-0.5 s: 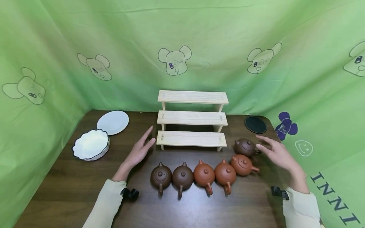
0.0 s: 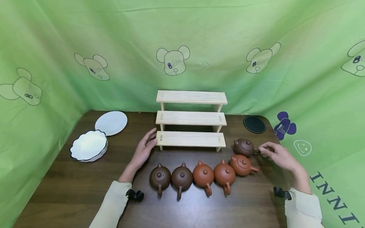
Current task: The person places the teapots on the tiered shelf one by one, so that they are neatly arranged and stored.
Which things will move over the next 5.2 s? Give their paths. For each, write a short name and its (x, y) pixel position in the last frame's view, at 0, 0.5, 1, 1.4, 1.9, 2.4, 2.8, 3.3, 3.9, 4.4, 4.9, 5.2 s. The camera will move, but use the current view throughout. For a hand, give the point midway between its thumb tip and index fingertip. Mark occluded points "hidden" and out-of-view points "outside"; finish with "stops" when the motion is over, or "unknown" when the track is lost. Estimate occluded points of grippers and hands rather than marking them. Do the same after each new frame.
dark brown clay teapot: (244, 148) (243, 147) (245, 147) (245, 147) (245, 144) (244, 134) (237, 134) (219, 129) (197, 124) (184, 109) (180, 96) (180, 93)
right hand: (264, 151) (262, 153) (262, 156) (259, 157) (260, 153) (258, 146) (249, 147) (229, 142) (205, 136) (189, 121) (181, 106) (179, 102)

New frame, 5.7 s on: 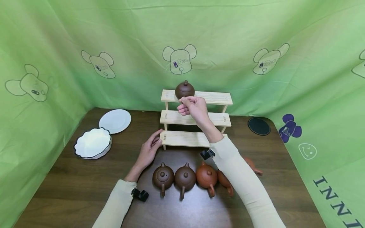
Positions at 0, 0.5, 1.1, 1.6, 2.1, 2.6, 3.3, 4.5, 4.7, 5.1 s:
right hand: (182, 99) (185, 100) (195, 100) (207, 103) (223, 116) (239, 131) (259, 151) (261, 176) (261, 178) (261, 180)

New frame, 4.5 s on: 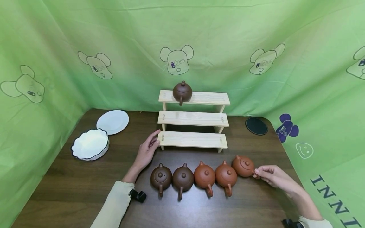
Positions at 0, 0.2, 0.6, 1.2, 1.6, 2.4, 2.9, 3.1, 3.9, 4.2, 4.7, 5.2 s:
red clay teapot: (244, 166) (244, 166) (244, 166) (244, 163) (245, 154) (235, 135) (229, 121) (227, 114) (215, 97) (211, 95) (209, 93) (209, 93)
right hand: (258, 176) (258, 177) (258, 179) (259, 175) (258, 166) (244, 147) (237, 129) (235, 121) (220, 102) (216, 99) (213, 96) (213, 96)

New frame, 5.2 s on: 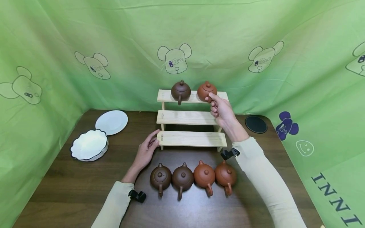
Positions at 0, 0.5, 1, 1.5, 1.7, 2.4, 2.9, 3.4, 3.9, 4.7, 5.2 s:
right hand: (211, 95) (213, 95) (218, 98) (226, 110) (228, 117) (234, 141) (241, 159) (239, 173) (238, 188) (231, 193) (232, 190)

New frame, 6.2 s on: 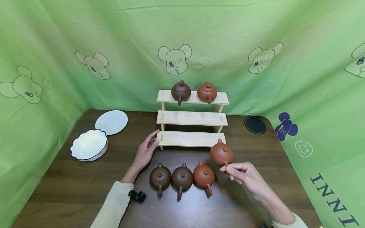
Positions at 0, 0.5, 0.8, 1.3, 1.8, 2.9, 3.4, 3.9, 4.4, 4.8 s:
red clay teapot: (222, 154) (211, 143) (205, 137) (195, 126) (187, 121) (180, 114) stops
right hand: (227, 171) (216, 158) (208, 151) (197, 139) (186, 133) (177, 123) (178, 123) (180, 124) (188, 125) (196, 133)

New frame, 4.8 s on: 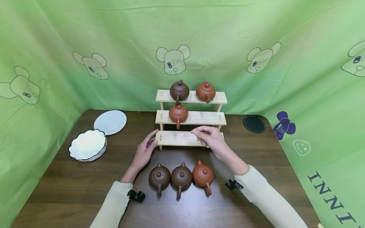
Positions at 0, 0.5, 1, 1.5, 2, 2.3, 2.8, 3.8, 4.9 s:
red clay teapot: (203, 175) (203, 175) (203, 175) (203, 175) (203, 175) (203, 175) (203, 174) (204, 173) (212, 144)
right hand: (194, 133) (206, 146) (217, 162) (219, 179) (215, 190) (211, 193) (210, 192) (212, 191) (217, 159)

